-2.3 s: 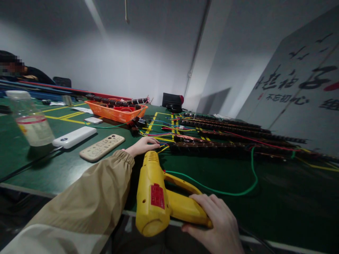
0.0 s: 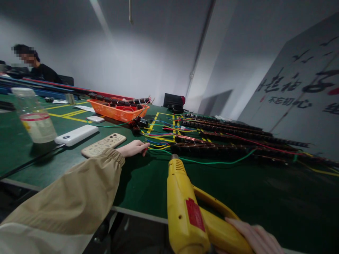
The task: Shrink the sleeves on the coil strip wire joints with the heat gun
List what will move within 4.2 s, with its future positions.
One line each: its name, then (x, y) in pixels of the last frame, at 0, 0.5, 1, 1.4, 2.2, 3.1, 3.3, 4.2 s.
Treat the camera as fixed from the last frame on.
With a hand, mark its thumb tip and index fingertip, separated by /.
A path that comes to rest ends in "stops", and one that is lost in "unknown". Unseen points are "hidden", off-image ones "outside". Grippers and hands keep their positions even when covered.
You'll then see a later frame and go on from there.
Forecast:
yellow heat gun: hidden hidden hidden (170, 192) (185, 200) (212, 201) (212, 200) (158, 191)
left hand: (151, 145)/(144, 156) (151, 146)/(144, 154) (149, 147)/(147, 151) (144, 150)/(144, 153) (143, 152)/(145, 153) (145, 152)/(146, 152) (145, 152)/(146, 152) (139, 152)/(145, 150)

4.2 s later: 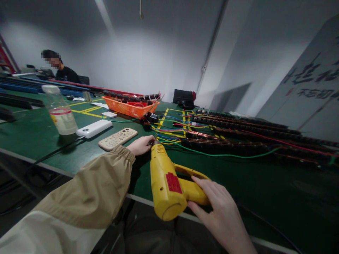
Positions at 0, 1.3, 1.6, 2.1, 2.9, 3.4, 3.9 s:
yellow heat gun: (169, 183) (211, 189) (194, 186) (162, 185) (192, 192) (221, 195) (200, 190)
left hand: (150, 146)/(155, 145) (158, 142)/(153, 149) (158, 143)/(153, 149) (154, 145)/(154, 146) (157, 141)/(155, 147) stops
right hand: (187, 201)/(192, 179) (231, 216)/(240, 202) (210, 212)/(222, 196) (183, 205)/(190, 187) (211, 212)/(217, 193) (240, 222)/(247, 204) (213, 212)/(227, 197)

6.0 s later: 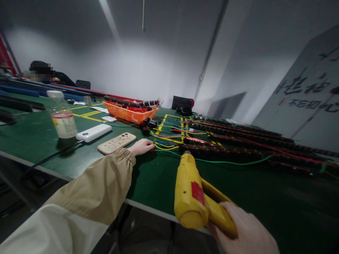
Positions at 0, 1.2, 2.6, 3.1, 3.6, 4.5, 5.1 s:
yellow heat gun: (193, 192) (162, 195) (198, 199) (192, 196) (186, 193) (153, 189) (180, 195)
left hand: (155, 146)/(151, 151) (155, 145)/(151, 151) (154, 147)/(153, 151) (160, 154)/(151, 153) (156, 152)/(153, 152) (157, 140)/(153, 151) (157, 141)/(152, 152)
right hand: (213, 218)/(220, 214) (180, 216)/(188, 208) (219, 225)/(224, 214) unknown

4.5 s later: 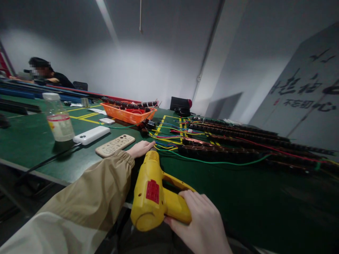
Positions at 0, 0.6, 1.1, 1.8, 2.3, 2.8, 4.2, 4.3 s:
yellow heat gun: (153, 192) (180, 197) (204, 199) (172, 196) (156, 190) (165, 192) (180, 190) (182, 190)
right hand: (171, 216)/(178, 203) (200, 222)/(202, 216) (222, 227)/(227, 225) (194, 221)/(197, 209) (180, 210)/(179, 200) (189, 214)/(188, 198) unknown

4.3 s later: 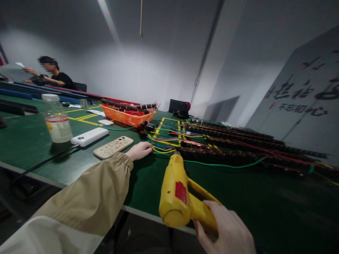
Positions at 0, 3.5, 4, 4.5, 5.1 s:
black coil strip with green, yellow and blue wires: (224, 157) (226, 146) stops
left hand: (151, 148)/(151, 154) (162, 148)/(163, 144) (164, 148)/(162, 145) (166, 140)/(163, 137) (144, 161)/(141, 168)

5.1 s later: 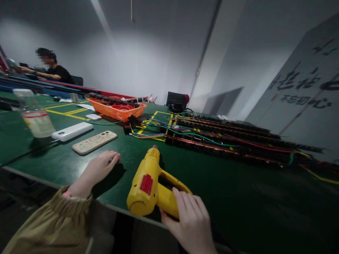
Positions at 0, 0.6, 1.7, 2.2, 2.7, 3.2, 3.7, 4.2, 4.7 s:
yellow heat gun: (148, 184) (150, 181) (148, 181) (147, 182) (149, 182) (151, 183) (155, 183) (164, 175) (149, 174)
black coil strip with red, blue and yellow wires: (216, 150) (216, 150) (216, 150) (216, 150) (216, 150) (211, 149) (211, 151) stops
left hand: (119, 154)/(118, 160) (116, 149)/(115, 157) (122, 154)/(121, 163) (85, 211)/(77, 233) (146, 141)/(151, 136) (145, 140)/(146, 140) (143, 148)/(143, 149) (137, 143)/(136, 147) (133, 137)/(126, 144)

